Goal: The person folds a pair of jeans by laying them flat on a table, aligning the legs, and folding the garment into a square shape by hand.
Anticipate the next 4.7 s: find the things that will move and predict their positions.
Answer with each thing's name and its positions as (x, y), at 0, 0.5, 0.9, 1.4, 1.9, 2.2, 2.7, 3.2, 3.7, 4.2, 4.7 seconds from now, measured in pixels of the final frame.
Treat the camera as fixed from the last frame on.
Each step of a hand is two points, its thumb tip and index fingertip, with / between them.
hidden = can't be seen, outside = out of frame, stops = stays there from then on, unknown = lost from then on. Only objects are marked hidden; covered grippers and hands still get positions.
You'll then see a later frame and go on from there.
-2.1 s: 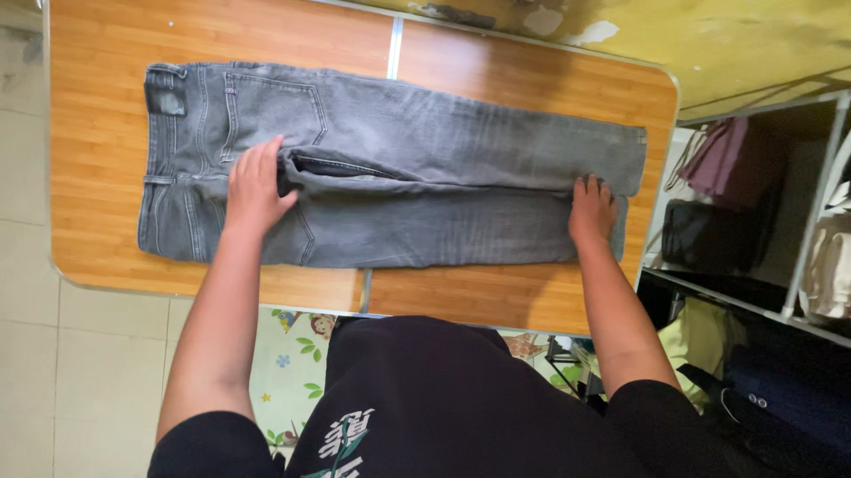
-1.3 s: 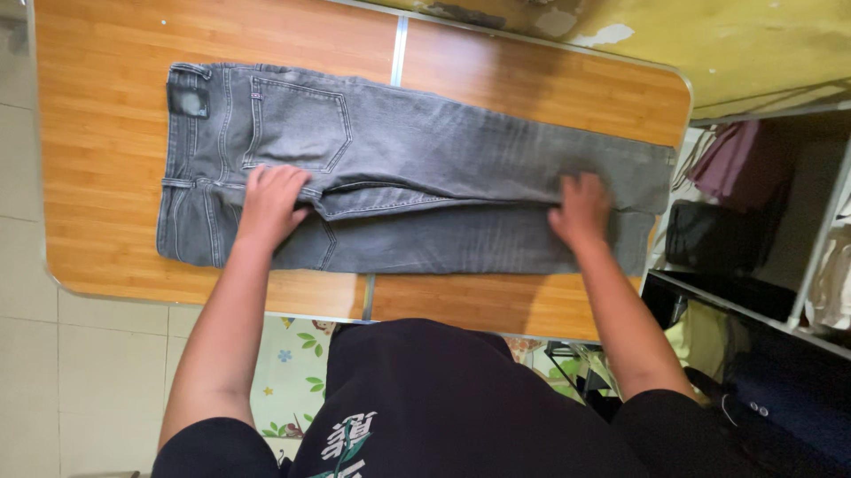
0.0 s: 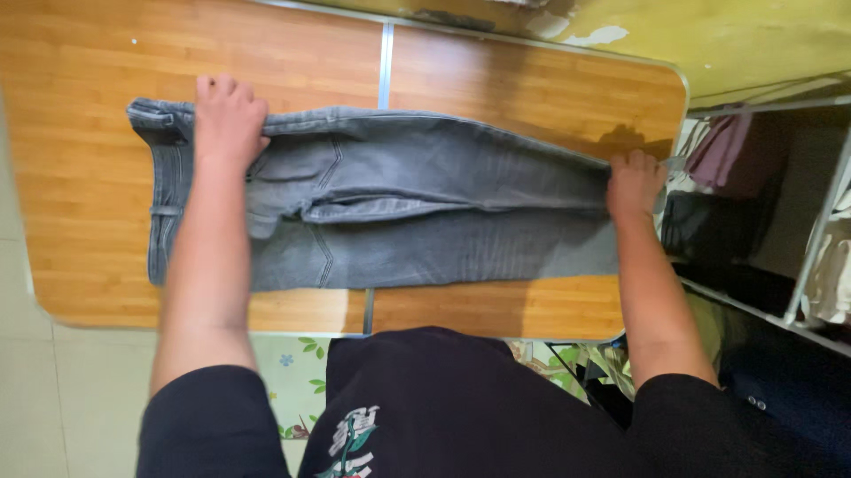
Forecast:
gray denim jeans: (396, 193) (397, 233) (398, 234) (395, 230) (389, 238) (392, 234) (392, 234) (392, 234) (396, 233) (391, 239) (378, 238)
left hand: (259, 140)/(255, 115) (231, 279)/(238, 269) (211, 272)/(181, 266) (188, 259)/(190, 261) (198, 273)/(165, 269) (399, 238)/(378, 197) (397, 246)/(369, 190) (334, 214)/(322, 180) (241, 191)/(240, 196) (241, 196)/(240, 196) (241, 203)/(226, 181)
right hand: (618, 174)/(616, 168) (625, 262)/(629, 238) (635, 265)/(660, 260) (642, 253)/(647, 256) (637, 260)/(648, 255) (423, 248)/(423, 231) (566, 240)/(585, 209) (586, 234)/(609, 210) (581, 234)/(590, 198) (437, 244)/(438, 212) (599, 236)/(629, 214)

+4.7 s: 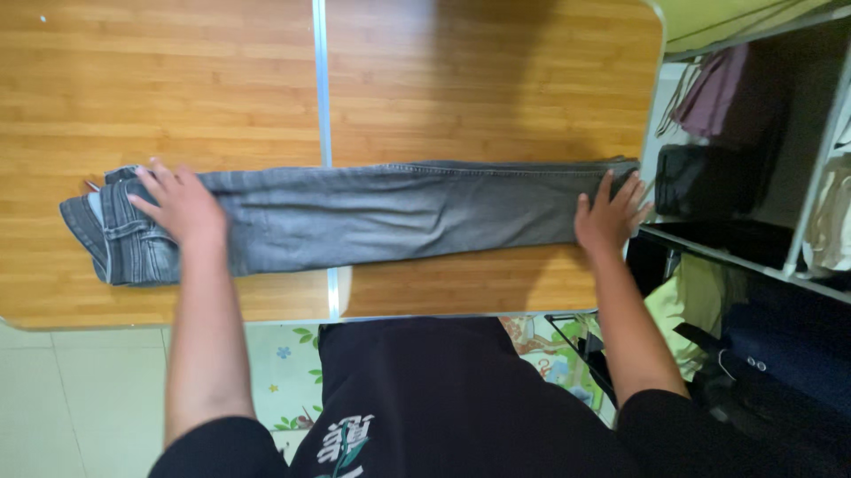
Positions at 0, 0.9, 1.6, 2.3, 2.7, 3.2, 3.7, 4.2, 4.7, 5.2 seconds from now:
gray denim jeans: (348, 216) (347, 216) (355, 202) (340, 203) (299, 210) (287, 193) (286, 194) (285, 196) (259, 185) (253, 187)
left hand: (197, 188)/(178, 166) (436, 214)/(427, 177) (386, 216)/(361, 189) (418, 212)/(418, 188) (512, 234)/(494, 212) (446, 223)/(436, 197) (456, 238)/(454, 202) (451, 233)/(449, 198) (361, 206)/(348, 193) (354, 222)/(348, 181)
right hand: (580, 198)/(610, 172) (609, 192)/(645, 180) (607, 217)/(611, 212) (611, 236)/(602, 232) (526, 270)/(516, 245) (458, 247)/(465, 198) (509, 232)/(536, 214) (479, 242)/(486, 213) (370, 241)/(372, 183) (376, 216)/(380, 173)

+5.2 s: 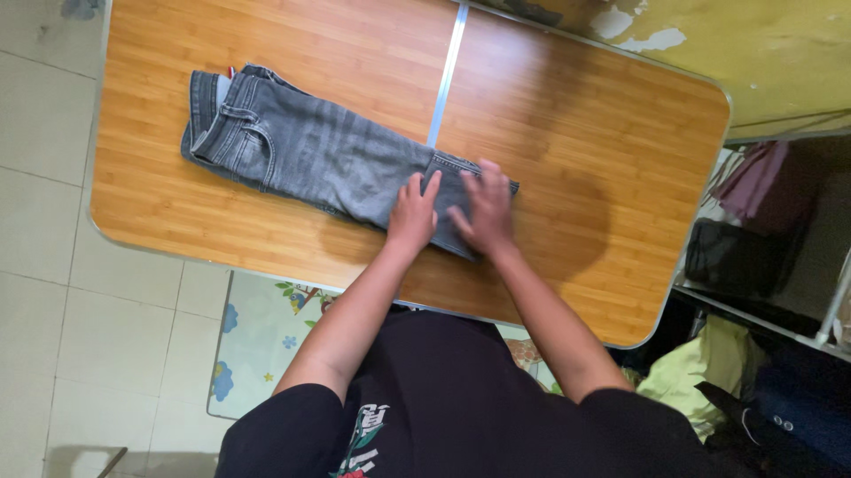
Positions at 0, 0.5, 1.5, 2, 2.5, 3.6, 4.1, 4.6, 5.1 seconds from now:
gray denim jeans: (346, 162) (350, 161) (287, 146) (294, 147) (300, 150) (283, 147) (266, 146) (292, 165) (315, 171)
left hand: (430, 212)/(437, 174) (436, 206)/(437, 177) (359, 171)/(346, 133) (366, 184)/(362, 146) (337, 168)/(328, 141) (223, 143)/(234, 138) (255, 160)/(237, 128) (242, 168)/(239, 181) (264, 168)/(277, 182)
right hand: (451, 211)/(468, 172) (488, 218)/(492, 219) (351, 185)/(351, 142) (388, 193)/(412, 186) (399, 203)/(402, 209) (244, 183)/(224, 146) (284, 139)/(275, 99) (330, 168)/(370, 171) (367, 171)/(372, 180)

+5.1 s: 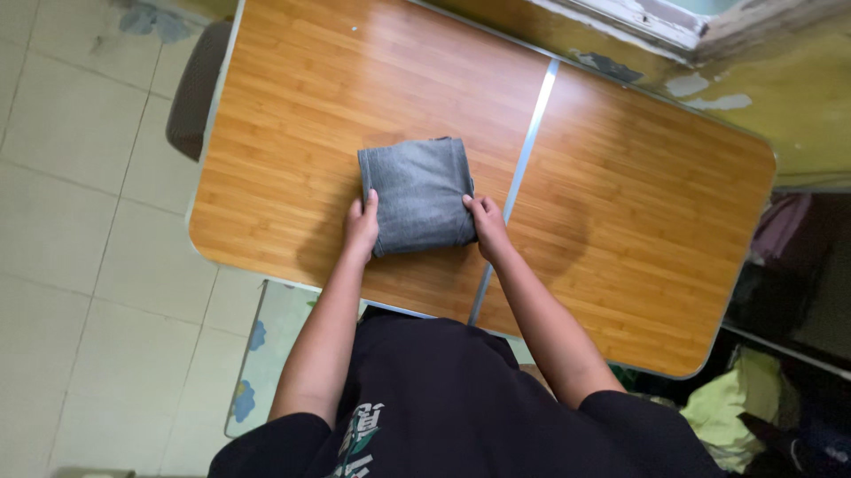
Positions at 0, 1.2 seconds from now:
gray denim jeans: (418, 195) (610, 326)
left hand: (375, 192)/(374, 205) (580, 298)/(566, 305)
right hand: (468, 196)/(467, 205) (653, 358)/(646, 342)

